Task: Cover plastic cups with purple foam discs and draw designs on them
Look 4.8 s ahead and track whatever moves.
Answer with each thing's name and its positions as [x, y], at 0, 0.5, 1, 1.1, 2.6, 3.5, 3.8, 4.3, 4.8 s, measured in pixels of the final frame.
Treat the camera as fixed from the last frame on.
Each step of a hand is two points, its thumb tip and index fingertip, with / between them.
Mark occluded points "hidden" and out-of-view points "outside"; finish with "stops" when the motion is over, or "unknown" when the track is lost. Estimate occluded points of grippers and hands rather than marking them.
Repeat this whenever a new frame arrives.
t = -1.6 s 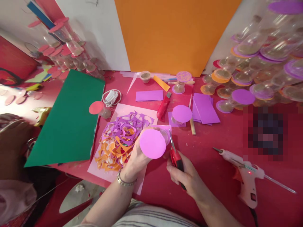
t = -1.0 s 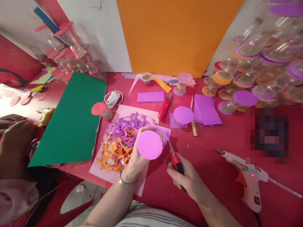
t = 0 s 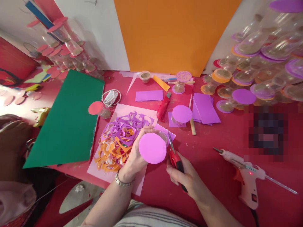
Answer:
plastic cup hourglass with purple foam ends: [155, 145] [154, 144] [156, 144] [155, 142] [152, 140] [152, 141] [153, 140] [153, 140] [150, 141]
left hand: [162, 152]/[155, 134] [163, 151]/[156, 133] [165, 151]/[160, 134] [163, 149]/[159, 131] [162, 145]/[153, 135] [160, 146]/[151, 131] [157, 149]/[147, 132] [158, 146]/[149, 133] [158, 144]/[147, 132]

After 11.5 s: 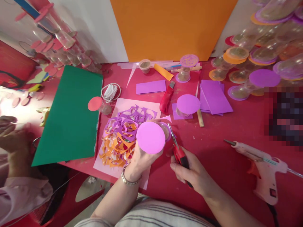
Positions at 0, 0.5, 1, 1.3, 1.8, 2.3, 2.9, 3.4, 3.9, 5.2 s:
red-handled scissors: [179, 152] [179, 152] [180, 153] [180, 153] [183, 152] [186, 156] [185, 150] [182, 152] [193, 149] [206, 144]
plastic cup hourglass with purple foam ends: hidden hidden [154, 136] [156, 137] [152, 130] [150, 131] [141, 90] [149, 93] stops
plastic cup hourglass with purple foam ends: [186, 107] [186, 107] [186, 107] [186, 107] [186, 107] [186, 107] [186, 107] [186, 107] [186, 107] [187, 155]
right hand: [169, 163]/[170, 159] [167, 163]/[172, 160] [168, 164]/[169, 158] [168, 161]/[172, 158] [172, 161]/[171, 153] [175, 169]/[169, 153] [176, 165]/[173, 148] [175, 168]/[170, 150] [183, 165]/[179, 147] [193, 151]/[193, 141]

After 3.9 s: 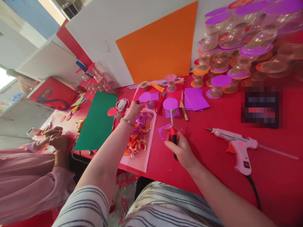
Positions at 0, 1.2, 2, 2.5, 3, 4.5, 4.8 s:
red-handled scissors: [173, 132] [182, 127] [181, 129] [181, 130] [164, 137] stops
plastic cup hourglass with purple foam ends: [171, 107] [163, 129] [168, 131] [151, 127] [147, 127] [151, 129] [150, 128]
left hand: [143, 106]/[140, 102] [165, 133]/[161, 112] [170, 140]/[167, 122] [153, 127]/[149, 119] [152, 127]/[144, 121] [156, 133]/[149, 124] [155, 132]/[149, 123]
right hand: [165, 141]/[166, 133] [172, 132]/[176, 129] unknown

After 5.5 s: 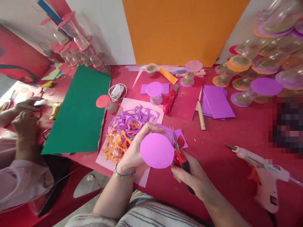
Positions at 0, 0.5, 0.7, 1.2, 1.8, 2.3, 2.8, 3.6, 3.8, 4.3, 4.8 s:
plastic cup hourglass with purple foam ends: [159, 147] [157, 149] [156, 150] [157, 148] [155, 146] [153, 141] [154, 144] [156, 144] [156, 145] [156, 142] [156, 142]
right hand: [169, 166]/[175, 167] [167, 168]/[171, 165] [167, 168]/[172, 166] [167, 168]/[168, 160] [168, 167]/[172, 164] [167, 164]/[168, 160] [168, 165]/[169, 161] [168, 164]/[171, 161] [168, 165]/[171, 162] [168, 161]/[172, 161] [168, 163]/[168, 158]

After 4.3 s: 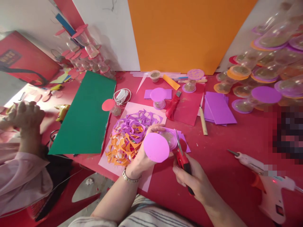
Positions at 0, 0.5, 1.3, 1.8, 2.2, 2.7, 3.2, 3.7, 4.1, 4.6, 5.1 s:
left hand: [173, 155]/[162, 131] [170, 155]/[164, 136] [170, 155]/[166, 134] [169, 155]/[167, 134] [170, 153]/[161, 133] [169, 155]/[164, 136] [169, 155]/[164, 135] [167, 155]/[163, 134] [169, 157]/[165, 135] [172, 155]/[168, 133] [169, 151]/[165, 132]
right hand: [171, 165]/[175, 165] [171, 167]/[171, 162] [171, 168]/[174, 165] [171, 169]/[175, 165] [171, 168]/[175, 166] [172, 168]/[175, 166] [171, 170]/[173, 167] [172, 170]/[173, 166] [172, 172]/[175, 168] [172, 168]/[177, 166] [171, 167]/[172, 163]

